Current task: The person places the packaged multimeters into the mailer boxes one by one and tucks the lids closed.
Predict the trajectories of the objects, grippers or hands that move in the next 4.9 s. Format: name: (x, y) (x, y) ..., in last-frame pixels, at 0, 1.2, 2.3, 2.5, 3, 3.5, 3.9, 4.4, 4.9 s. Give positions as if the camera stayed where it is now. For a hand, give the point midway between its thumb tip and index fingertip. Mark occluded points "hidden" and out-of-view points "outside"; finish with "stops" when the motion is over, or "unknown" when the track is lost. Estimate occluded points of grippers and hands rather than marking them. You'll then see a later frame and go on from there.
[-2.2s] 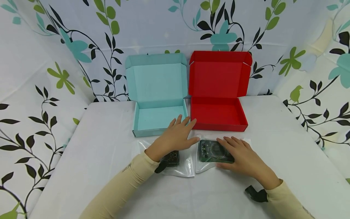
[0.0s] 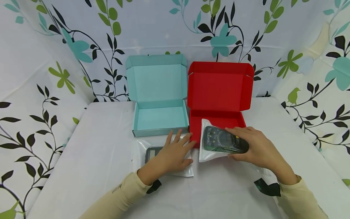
bagged green multimeter: (225, 141) (216, 131) (214, 129) (214, 129) (213, 130) (212, 130) (212, 131) (212, 132) (211, 135)
right hand: (225, 143) (216, 132) (213, 131) (213, 131) (212, 132) (212, 132) (211, 132) (210, 134) (209, 137)

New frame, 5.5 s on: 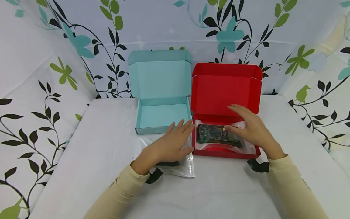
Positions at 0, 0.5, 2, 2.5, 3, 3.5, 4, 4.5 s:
red mailer box: (225, 111) (225, 111) (228, 114) (230, 117) (230, 119) stops
left hand: (191, 136) (192, 113) (195, 112) (194, 116) (194, 119) (196, 124) (195, 128) (194, 133)
right hand: (224, 119) (244, 106) (254, 103) (257, 107) (259, 111) (257, 118) (260, 123) (263, 129)

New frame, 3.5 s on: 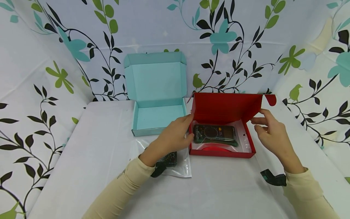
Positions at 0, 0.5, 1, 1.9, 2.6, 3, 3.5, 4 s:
red mailer box: (224, 120) (225, 122) (225, 121) (223, 125) (222, 129) (222, 131) stops
left hand: (191, 124) (190, 128) (189, 133) (191, 123) (191, 131) (191, 136) (191, 142) (192, 146)
right hand: (251, 116) (254, 122) (257, 127) (264, 124) (263, 131) (262, 136) (260, 140) (258, 143)

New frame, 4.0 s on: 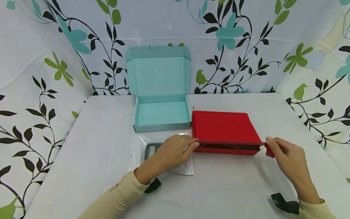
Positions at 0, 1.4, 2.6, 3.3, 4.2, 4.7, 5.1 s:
left hand: (196, 144) (197, 151) (193, 157) (195, 147) (199, 140) (198, 138) (189, 133)
right hand: (263, 142) (258, 151) (254, 155) (252, 148) (246, 146) (247, 144) (242, 140)

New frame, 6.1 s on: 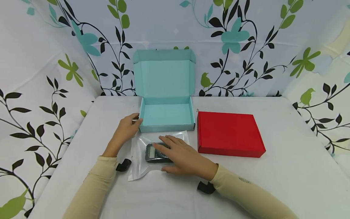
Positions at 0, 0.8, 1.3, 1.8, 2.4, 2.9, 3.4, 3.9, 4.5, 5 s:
light blue mailer box: (166, 93) (166, 93) (166, 94) (165, 97) (165, 101) (166, 106) (165, 110) (165, 113) (167, 117) (166, 118)
bagged dark gray multimeter: (160, 154) (161, 153) (164, 155) (165, 155) (174, 138) (175, 134) (172, 132) (170, 132) (167, 134) (166, 136)
left hand: (138, 116) (138, 117) (138, 119) (136, 122) (136, 128) (136, 134) (135, 139) (133, 145) stops
right hand: (155, 158) (159, 155) (161, 154) (164, 152) (174, 137) (174, 135) (171, 133) (169, 132) (166, 135) (165, 136)

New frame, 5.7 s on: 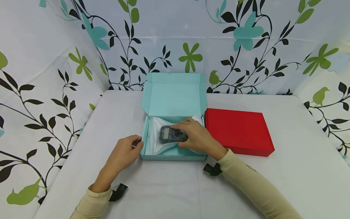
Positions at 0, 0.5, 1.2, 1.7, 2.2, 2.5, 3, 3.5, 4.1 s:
right hand: (171, 135) (171, 137) (173, 134) (201, 102) (206, 100) (205, 102) (205, 104) (205, 109) (204, 112)

